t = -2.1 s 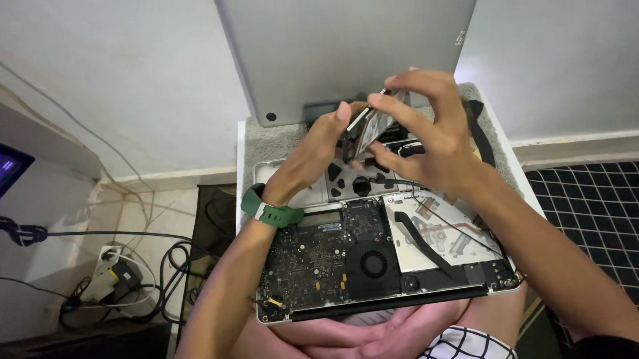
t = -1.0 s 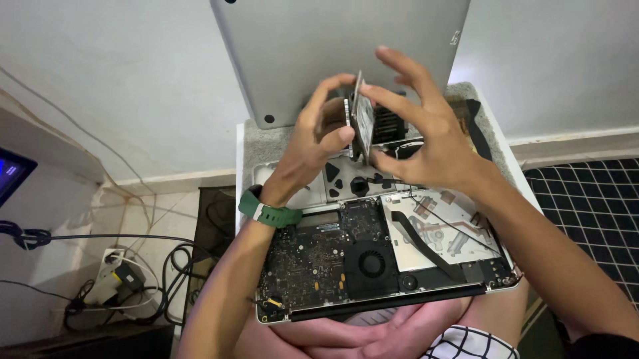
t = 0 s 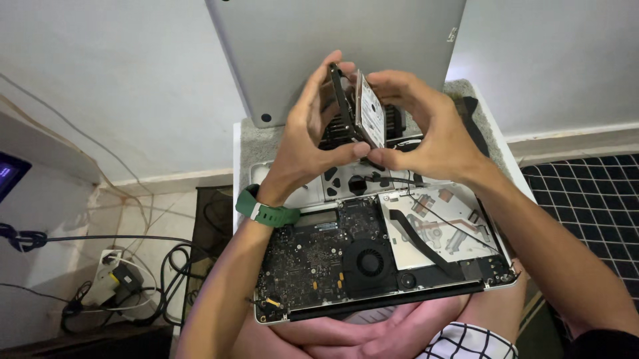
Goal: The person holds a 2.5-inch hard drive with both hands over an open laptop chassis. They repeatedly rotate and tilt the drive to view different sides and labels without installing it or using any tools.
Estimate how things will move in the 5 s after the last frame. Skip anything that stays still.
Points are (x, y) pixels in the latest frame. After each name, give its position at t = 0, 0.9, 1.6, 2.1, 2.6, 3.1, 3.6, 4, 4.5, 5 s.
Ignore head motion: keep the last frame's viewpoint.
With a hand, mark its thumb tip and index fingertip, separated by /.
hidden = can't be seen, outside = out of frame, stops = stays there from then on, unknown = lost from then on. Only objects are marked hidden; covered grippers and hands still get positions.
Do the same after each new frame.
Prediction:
left hand: (369, 144)/(338, 55) (356, 133)/(335, 59) (340, 104)/(343, 79) (340, 107)/(338, 81) (342, 105)/(347, 77) stops
right hand: (368, 153)/(368, 81) (370, 155)/(383, 68) (367, 161)/(379, 75) (366, 159)/(377, 75) stops

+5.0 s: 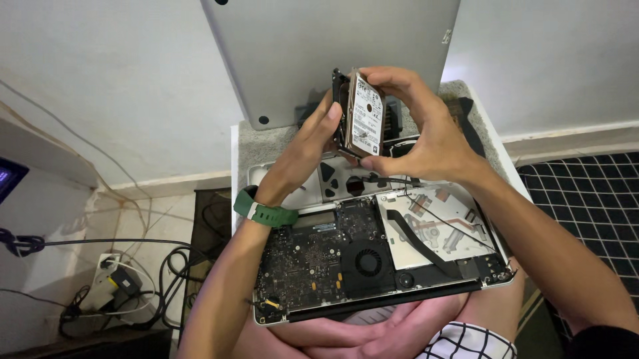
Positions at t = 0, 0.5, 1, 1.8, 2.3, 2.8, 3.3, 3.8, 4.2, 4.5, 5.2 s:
2.5-inch hard drive with white-labelled cover: (361, 115) (359, 117) (357, 119) (361, 123) (360, 120) (355, 118) (354, 116) (349, 116) stops
left hand: (338, 105)/(343, 80) (336, 101)/(364, 89) (339, 103)/(353, 76) (345, 100)/(364, 84) (341, 99)/(362, 84) (332, 97)/(352, 72) (338, 100)/(349, 68) (329, 97)/(340, 69) (319, 97)/(312, 70) (322, 99)/(298, 81) (316, 97)/(299, 79)
right hand: (362, 160)/(370, 81) (358, 163)/(365, 87) (350, 166)/(362, 84) (350, 166)/(372, 82) (350, 163)/(373, 81) (353, 162)/(370, 67) (355, 155)/(376, 68) (351, 151)/(361, 89) (351, 161)/(351, 103) (356, 154)/(350, 104) (351, 159)/(355, 93)

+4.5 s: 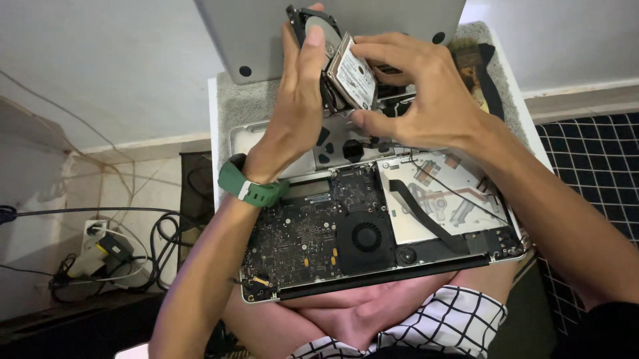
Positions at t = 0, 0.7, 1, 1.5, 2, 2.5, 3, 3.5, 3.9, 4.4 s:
2.5-inch hard drive with white-labelled cover: (342, 67) (343, 66) (354, 46) (352, 43) (351, 44) (357, 56) (360, 72) (349, 65) (352, 49) (347, 45)
left hand: (313, 41)/(285, 20) (306, 39)/(286, 19) (342, 59)/outside (362, 92)/outside (367, 96)/outside (334, 79)/outside (303, 54)/(367, 26) (293, 31)/(358, 20) (372, 87)/(346, 14) (337, 53)/(367, 43)
right hand: (356, 114)/(350, 49) (349, 120)/(356, 34) (360, 108)/(369, 11) (366, 104)/(381, 7) (368, 104)/(366, 27) (368, 117)/(370, 45) (366, 130)/(371, 53) (380, 94)/(364, 54) (397, 82)/(368, 54) (361, 91)/(373, 61)

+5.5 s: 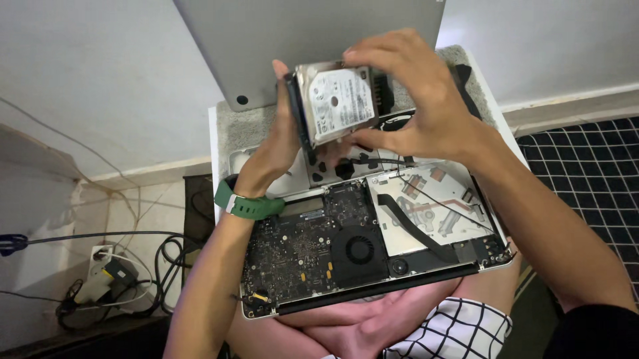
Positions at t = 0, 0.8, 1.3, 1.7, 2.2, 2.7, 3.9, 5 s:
2.5-inch hard drive with white-labelled cover: (334, 105) (323, 96) stops
left hand: (277, 76)/(356, 77) (274, 60)/(349, 45) (273, 64)/(354, 50) stops

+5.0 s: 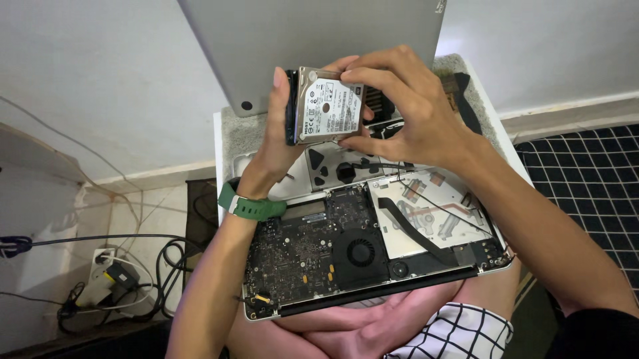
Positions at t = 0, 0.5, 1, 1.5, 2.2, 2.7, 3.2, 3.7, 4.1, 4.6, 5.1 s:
2.5-inch hard drive with white-labelled cover: (326, 107) (326, 107) (337, 74) (338, 68) (353, 55) (371, 41) (333, 18) (326, 31) (401, 42) (519, 145) (517, 150)
left hand: (280, 70)/(358, 59) (279, 69)/(358, 61) (278, 51)/(358, 32) (288, 64)/(327, 35) (234, 105)/(248, 48) (305, 320)/(240, 221) (305, 315)/(247, 231) (304, 324)/(240, 224) (263, 277)/(231, 186) (196, 247)/(221, 178) (176, 215)/(218, 177)
right hand: (336, 142)/(346, 77) (336, 142)/(345, 78) (347, 119)/(369, 43) (350, 117)/(366, 46) (368, 94)/(377, 52) (396, 71)/(389, 25) (359, 42)/(345, 16) (352, 57)/(333, 33) (435, 72)/(395, 83) (561, 166)/(498, 123) (536, 185)/(497, 134)

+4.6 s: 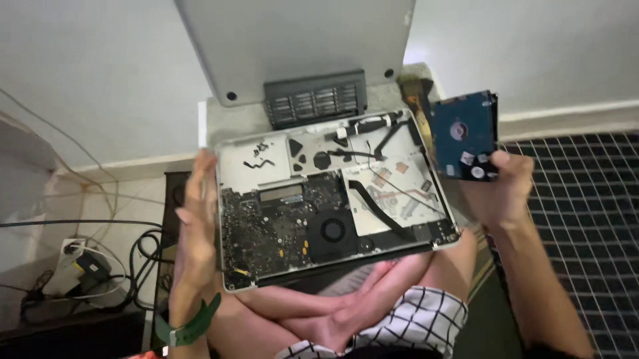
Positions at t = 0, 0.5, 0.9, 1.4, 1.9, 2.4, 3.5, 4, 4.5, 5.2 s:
2.5-inch hard drive with white-labelled cover: (465, 137) (463, 141) (462, 145) (465, 148) (466, 150) (473, 149) (306, 48) (304, 50) (309, 80) (312, 60)
left hand: (180, 212)/(204, 157) (161, 188)/(201, 158) (214, 229)/(198, 208) (211, 211)/(215, 183) (146, 250)/(208, 186) (167, 246)/(209, 187) (306, 59)/(304, 2) (300, 55)/outside (285, 67)/(321, 21) (323, 90)/(306, 10)
right hand: (495, 154)/(450, 119) (477, 170)/(449, 127) (475, 171)/(447, 140) (473, 171)/(443, 137) (487, 166)/(456, 130) (492, 167)/(463, 122) (318, 92)/(317, 27) (313, 96)/(320, 27) (318, 79)/(310, 41) (318, 84)/(320, 35)

